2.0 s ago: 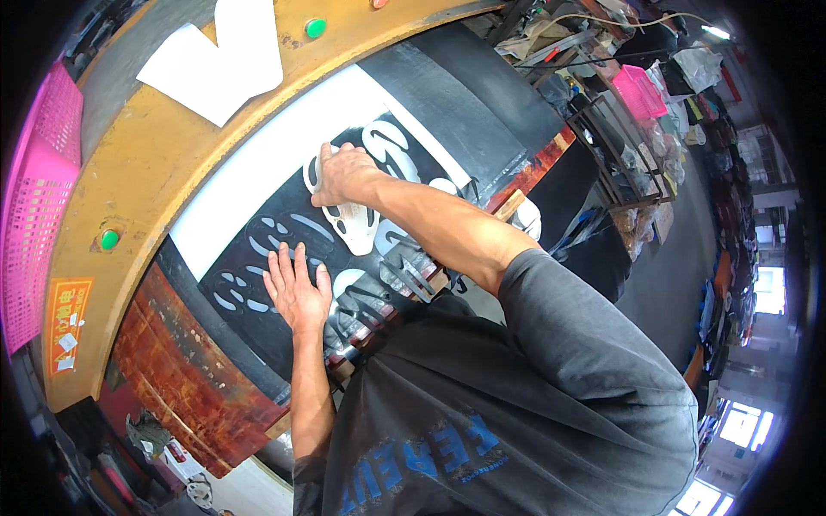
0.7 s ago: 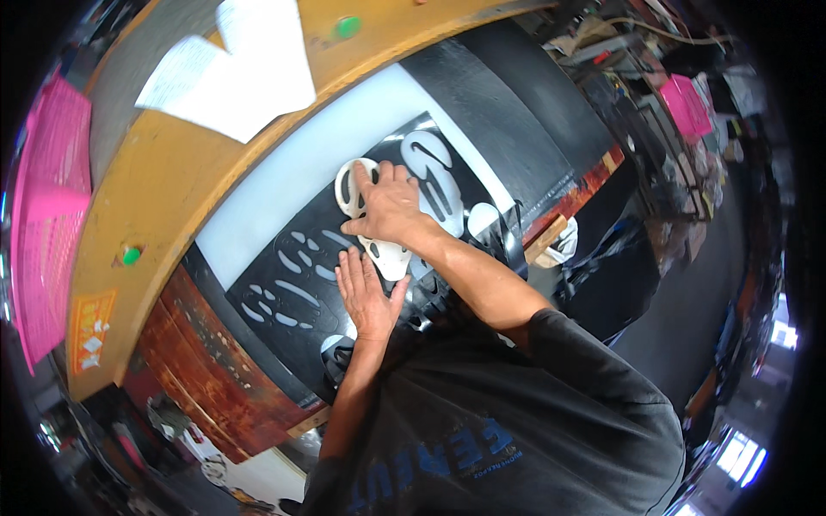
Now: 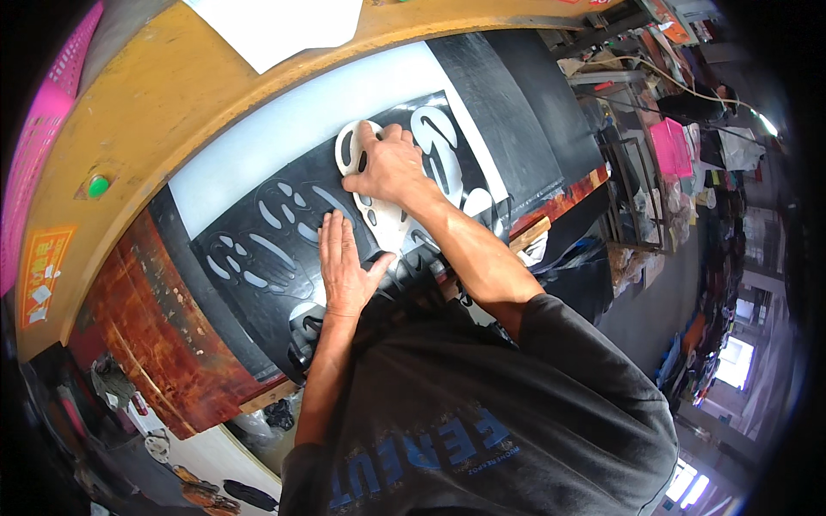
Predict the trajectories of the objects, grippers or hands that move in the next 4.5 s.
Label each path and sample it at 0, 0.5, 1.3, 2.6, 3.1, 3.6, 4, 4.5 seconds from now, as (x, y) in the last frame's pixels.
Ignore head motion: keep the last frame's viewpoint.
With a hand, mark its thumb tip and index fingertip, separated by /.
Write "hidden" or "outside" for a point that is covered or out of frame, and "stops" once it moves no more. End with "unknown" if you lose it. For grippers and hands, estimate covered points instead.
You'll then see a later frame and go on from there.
white sole-shaped cutting die: (374, 191) (368, 192) (371, 190) (364, 165) stops
left hand: (390, 255)/(345, 218) (381, 253)/(346, 219) (388, 252)/(346, 218) (371, 262)/(338, 221) (383, 263)/(349, 227) (395, 276)/(361, 246) (385, 263)/(354, 226) (358, 240)/(345, 214)
right hand: (352, 186)/(369, 127) (340, 187)/(357, 129) (349, 186)/(366, 126) (426, 179)/(417, 168) (420, 174)/(414, 167) (374, 137)/(369, 132) (367, 123)/(365, 120) (365, 106)/(367, 106)

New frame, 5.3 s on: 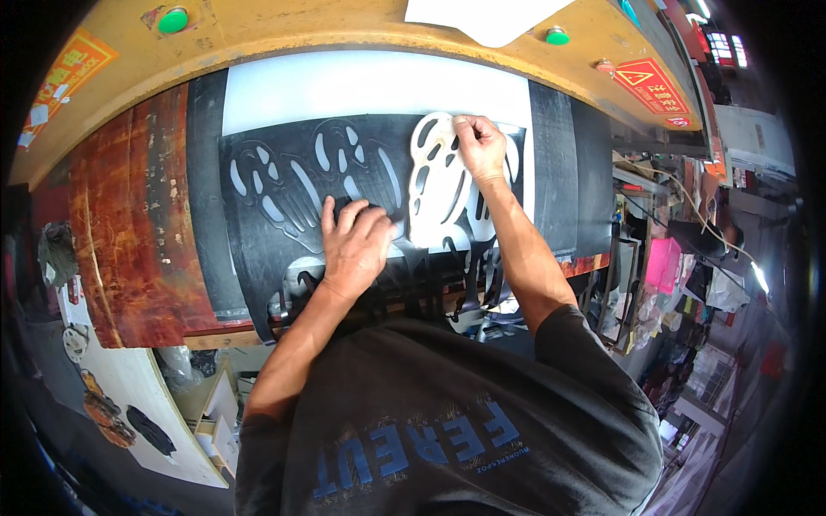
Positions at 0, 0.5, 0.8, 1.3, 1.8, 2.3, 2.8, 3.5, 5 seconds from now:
white sole-shaped cutting die: (438, 178) (438, 178) (438, 178) (438, 178) (438, 178) (438, 178) (430, 163) (438, 174) (556, 296)
black slotted rubber sole cutout: (355, 174) (345, 163) (339, 167) (350, 169) (352, 154) stops
left hand: (393, 231)/(392, 220) (296, 181)/(289, 185) (311, 204)/(296, 174) (332, 197)/(338, 227) (377, 231)/(359, 189) (370, 226)/(358, 189) (358, 214)/(360, 195) (360, 206)/(367, 189) (336, 196)/(345, 181)
right hand: (455, 121)/(457, 123) (455, 119)/(452, 123) (448, 120)/(445, 119) (435, 112)/(431, 113) (434, 112)/(430, 112) (501, 127)/(489, 126) (386, 193)/(423, 147) (408, 178)/(443, 130) (579, 307)/(561, 285)

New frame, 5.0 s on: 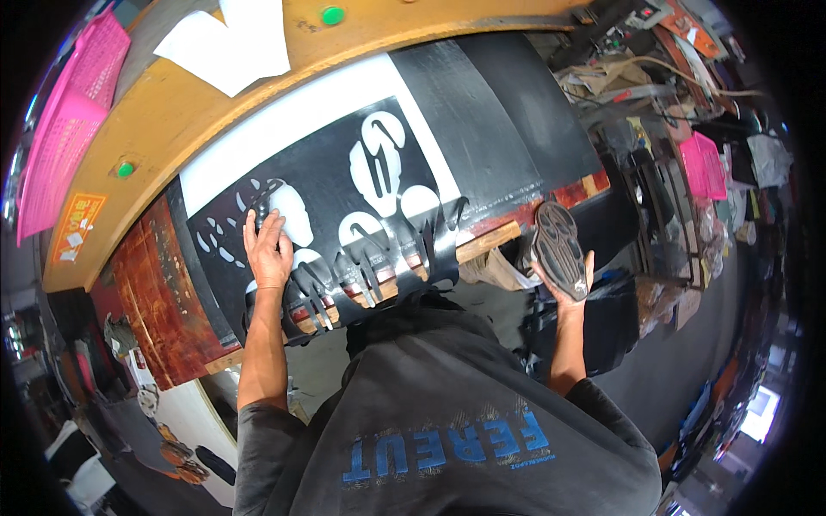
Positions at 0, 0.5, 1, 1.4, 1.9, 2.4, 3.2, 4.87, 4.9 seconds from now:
white sole-shaped cutting die: (559, 249) (559, 189) (507, 150) stops
black slotted rubber sole cutout: (258, 200) (258, 200) (258, 200) (265, 210) (296, 127) (255, 147) (305, 183) (262, 233) (262, 234)
left hand: (279, 234)/(283, 220) (285, 235)/(285, 219) (272, 266)/(270, 261) (283, 254)/(277, 247) (292, 253)/(282, 244) (280, 245)/(270, 241) (286, 211)/(289, 216) (258, 207)/(258, 202) (258, 207)/(257, 204)
right hand: (593, 252)/(560, 234) (572, 184)/(552, 167) (336, 234)/(289, 202) (279, 216)/(291, 218) (297, 40)/(301, 57) (241, 88)/(252, 105) (303, 110)/(301, 127) (272, 209)/(272, 206) (270, 212)/(270, 210)

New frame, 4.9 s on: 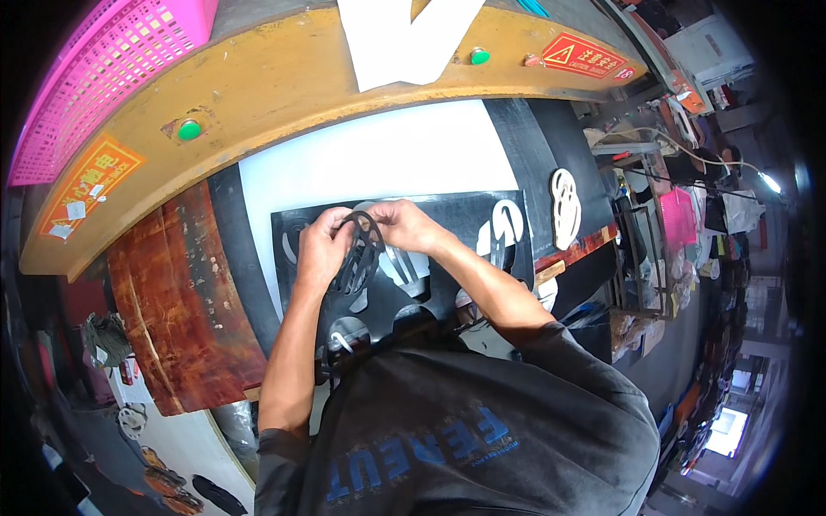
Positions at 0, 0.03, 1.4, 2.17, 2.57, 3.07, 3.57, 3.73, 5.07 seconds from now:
black slotted rubber sole cutout: (357, 252) (357, 252) (405, 319) (75, 368) (115, 332) (153, 339) (153, 339) (177, 352) (172, 336)
black slotted rubber sole cutout: (294, 245) (294, 245) (294, 245) (294, 245) (294, 245) (294, 245) (294, 245) (294, 245) (312, 262)
left hand: (352, 222)/(350, 216) (352, 222)/(349, 218) (388, 330)/(381, 323) (73, 323)/(80, 322) (105, 305)/(101, 311) (148, 349)/(152, 352) (210, 354)/(205, 356) (197, 322)/(191, 298) (329, 303)/(344, 304)
right hand: (369, 227)/(365, 223) (365, 229)/(361, 227) (346, 211)/(349, 186) (409, 210)/(406, 209) (408, 211)/(408, 208) (410, 209)/(409, 205) (410, 203)/(412, 200) (409, 202)/(411, 198) (373, 303)/(346, 272)

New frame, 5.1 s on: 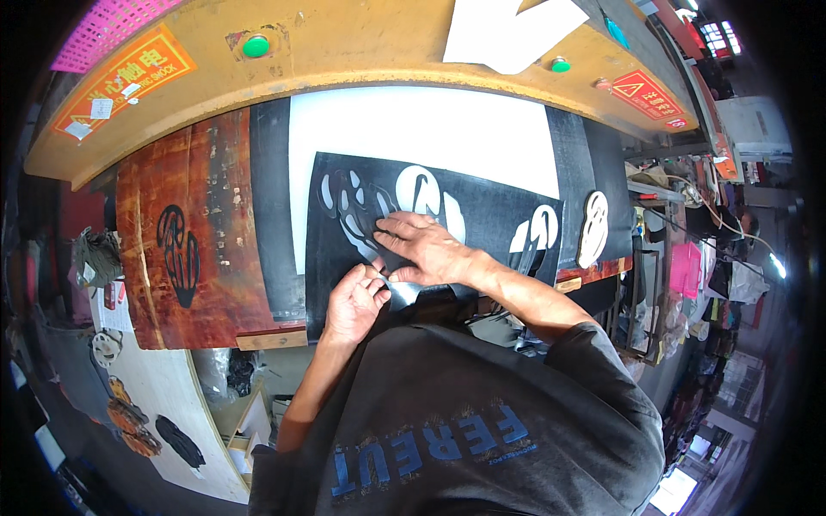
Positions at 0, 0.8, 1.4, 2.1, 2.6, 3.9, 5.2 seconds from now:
black rubber sheet with cut-out holes: (432, 243) (432, 243) (432, 243) (424, 231) (428, 230) (394, 239) (445, 448)
black slotted rubber sole cutout: (359, 217) (438, 77) (333, 171) (173, 238) (186, 227) hidden hidden
left hand: (355, 265)/(370, 269) (379, 247)/(365, 257) (284, 232)/(329, 220) (160, 244)/(167, 239) (204, 220)/(158, 215) (348, 285)/(344, 289) (487, 412)/(489, 408)
right hand: (397, 274)/(378, 236) (477, 18)/(470, 27) (356, 153)/(355, 147) (384, 283)/(373, 268) (415, 272)/(409, 259) (518, 335)/(518, 322) (368, 471)/(367, 471)

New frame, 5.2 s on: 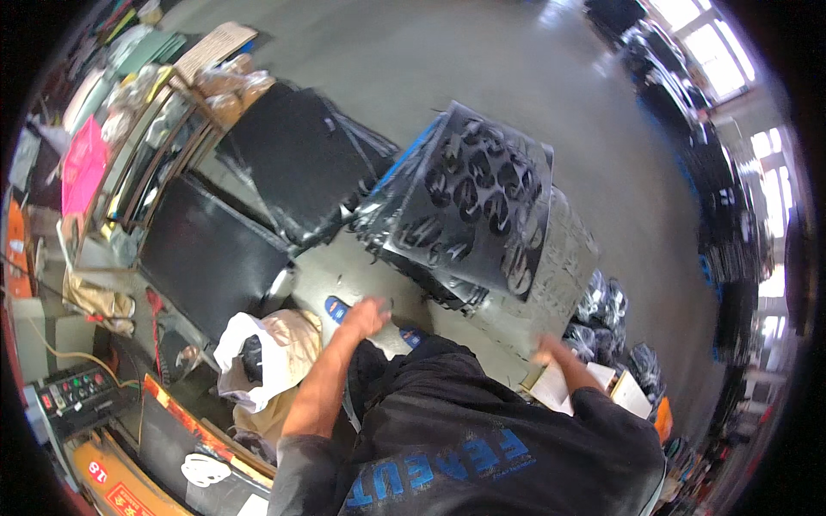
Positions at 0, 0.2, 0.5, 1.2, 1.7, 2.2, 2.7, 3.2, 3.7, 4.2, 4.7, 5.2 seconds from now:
uncut black rubber sheet: (210, 255) (210, 255) (210, 255) (210, 255) (246, 278) (210, 268) (187, 228) (191, 231) (231, 186) (333, 304) (451, 322) (488, 341)
left hand: (385, 315)/(379, 302) (317, 363)/(314, 363) (274, 363)/(280, 367) (235, 337)/(246, 339) (228, 337)/(229, 356) (202, 302)/(208, 323) (217, 228)/(218, 249) (159, 203)/(174, 217) (230, 238)/(229, 249) (421, 371)/(435, 380) (514, 402)/(533, 386) (562, 403)/(573, 382)
right hand: (533, 352)/(534, 342) (474, 376)/(473, 369) (394, 223)/(392, 224) (270, 245)/(274, 248) (297, 282)/(302, 285) (293, 281)/(298, 284) (171, 219)/(178, 211) (148, 212)/(150, 212) (167, 166)/(167, 170) (198, 367)/(200, 372) (364, 376)/(340, 357) (470, 411)/(472, 398)

